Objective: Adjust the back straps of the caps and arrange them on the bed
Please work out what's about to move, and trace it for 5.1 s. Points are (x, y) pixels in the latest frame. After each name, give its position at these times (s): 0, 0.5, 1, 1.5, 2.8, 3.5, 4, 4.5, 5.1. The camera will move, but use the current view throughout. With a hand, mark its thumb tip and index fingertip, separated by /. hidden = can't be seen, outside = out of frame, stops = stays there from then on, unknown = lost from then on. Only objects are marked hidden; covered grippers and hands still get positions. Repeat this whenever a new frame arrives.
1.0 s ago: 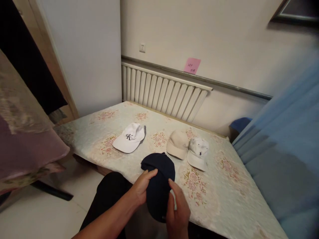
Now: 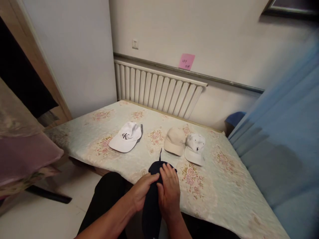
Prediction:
navy baseball cap: (155, 191) (156, 181) (157, 183) (158, 169) (156, 174) (159, 178) (160, 173) (158, 174) (157, 160)
left hand: (161, 175)/(163, 174) (162, 184)/(165, 175) (158, 191)/(164, 173) (156, 161)/(162, 167) (155, 163)/(162, 163) (157, 167)/(166, 169) (157, 168)/(161, 176) (140, 152)/(155, 155) (150, 143)/(159, 144)
right hand: (159, 183)/(160, 169) (158, 190)/(160, 174) (167, 179)/(168, 166) (155, 187)/(152, 173) (158, 181)/(162, 167) (170, 175)/(172, 165) (158, 186)/(155, 177) (163, 192)/(156, 188) (162, 182)/(156, 181)

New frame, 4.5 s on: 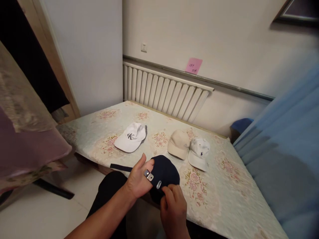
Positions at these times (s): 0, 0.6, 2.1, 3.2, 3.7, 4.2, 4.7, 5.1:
navy baseball cap: (164, 177) (163, 162) (166, 170) (171, 175) (167, 182) (167, 190) (170, 191) (172, 191)
left hand: (147, 154)/(162, 157) (157, 145)/(166, 146) (172, 172)/(163, 186) (173, 177)/(173, 175) unknown
right hand: (168, 195)/(161, 190) (167, 185)/(161, 183) (177, 176)/(180, 164) (174, 182)/(174, 170) (172, 186)/(166, 175) (175, 185)/(172, 186) (182, 183)/(180, 185) (185, 185)/(181, 180)

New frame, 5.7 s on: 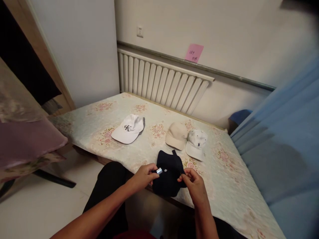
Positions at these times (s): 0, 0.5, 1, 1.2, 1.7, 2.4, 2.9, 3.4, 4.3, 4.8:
navy baseball cap: (168, 175) (167, 174) (168, 174) (168, 174) (169, 175) (165, 175) (162, 172) (161, 167) (155, 163) (154, 163)
left hand: (159, 176)/(158, 175) (163, 179)/(163, 176) (162, 181)/(166, 175) (164, 178)/(166, 175) (163, 176)/(165, 170) (158, 170)/(159, 166) (158, 164)/(159, 162) (162, 156)/(164, 155) (158, 150)/(161, 149) (157, 150)/(160, 149)
right hand: (181, 173)/(183, 174) (168, 173)/(170, 174) (167, 173)/(171, 175) (167, 174)/(169, 173) (177, 170)/(179, 170) (175, 170)/(174, 170) (170, 170)/(170, 168) (170, 160)/(170, 161) (161, 151)/(162, 155) (160, 150)/(161, 154)

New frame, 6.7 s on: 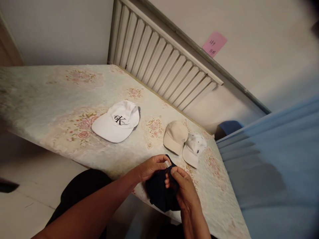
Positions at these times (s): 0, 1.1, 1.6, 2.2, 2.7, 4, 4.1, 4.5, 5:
left hand: (167, 166)/(169, 166) (168, 168)/(169, 167) (168, 168)/(169, 167) (169, 170)/(170, 169) (168, 168)/(171, 166) (164, 168)/(165, 171) (165, 169)/(166, 172) (163, 181)/(165, 182) (161, 189)/(160, 187)
right hand: (171, 168)/(170, 174) (171, 172)/(169, 179) (170, 171)/(168, 179) (172, 169)/(169, 176) (167, 193)/(167, 184) (176, 198)/(178, 201) (176, 198)/(178, 201) (175, 198)/(176, 201) (175, 201)/(175, 202)

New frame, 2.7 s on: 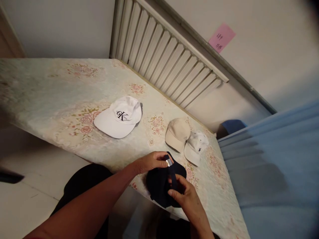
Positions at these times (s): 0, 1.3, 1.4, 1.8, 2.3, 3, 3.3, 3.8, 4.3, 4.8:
left hand: (170, 165)/(173, 163) (167, 165)/(168, 168) (167, 166)/(168, 169) (166, 178)/(167, 179) (163, 185)/(162, 184) (166, 180)/(165, 178) (167, 187)/(166, 183) (162, 185)/(161, 184) (160, 182)/(157, 180) (159, 179)/(157, 177)
right hand: (169, 190)/(169, 181) (178, 195)/(179, 198) (178, 195)/(179, 198) (176, 195)/(178, 197) (176, 198)/(177, 199) (169, 188)/(167, 183) (171, 188)/(170, 183) (175, 192)/(173, 187) (176, 197)/(174, 187) (187, 205)/(186, 198)

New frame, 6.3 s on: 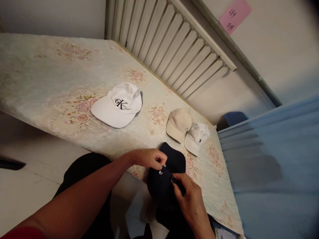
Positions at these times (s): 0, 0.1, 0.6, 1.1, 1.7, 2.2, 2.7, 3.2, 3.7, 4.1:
navy baseball cap: (166, 176) (166, 176) (166, 176) (166, 176) (166, 177) (166, 177) (166, 178) (166, 180) (166, 182) (169, 188)
left hand: (159, 169)/(158, 167) (159, 169)/(158, 167) (159, 169)/(158, 167) (159, 170)/(157, 167) (160, 170)/(158, 168) (160, 171)/(158, 168) (159, 176)/(164, 170) (161, 172)/(163, 172) (163, 168)/(166, 166) (154, 158)/(154, 156)
right hand: (177, 184)/(171, 177) (177, 183)/(171, 177) (174, 184)/(171, 175) (171, 181)/(170, 177) (171, 182)/(170, 175) (169, 176)/(170, 175) (169, 176)/(168, 177) (166, 178)/(167, 180) (165, 177)/(168, 174) (166, 189)/(166, 188)

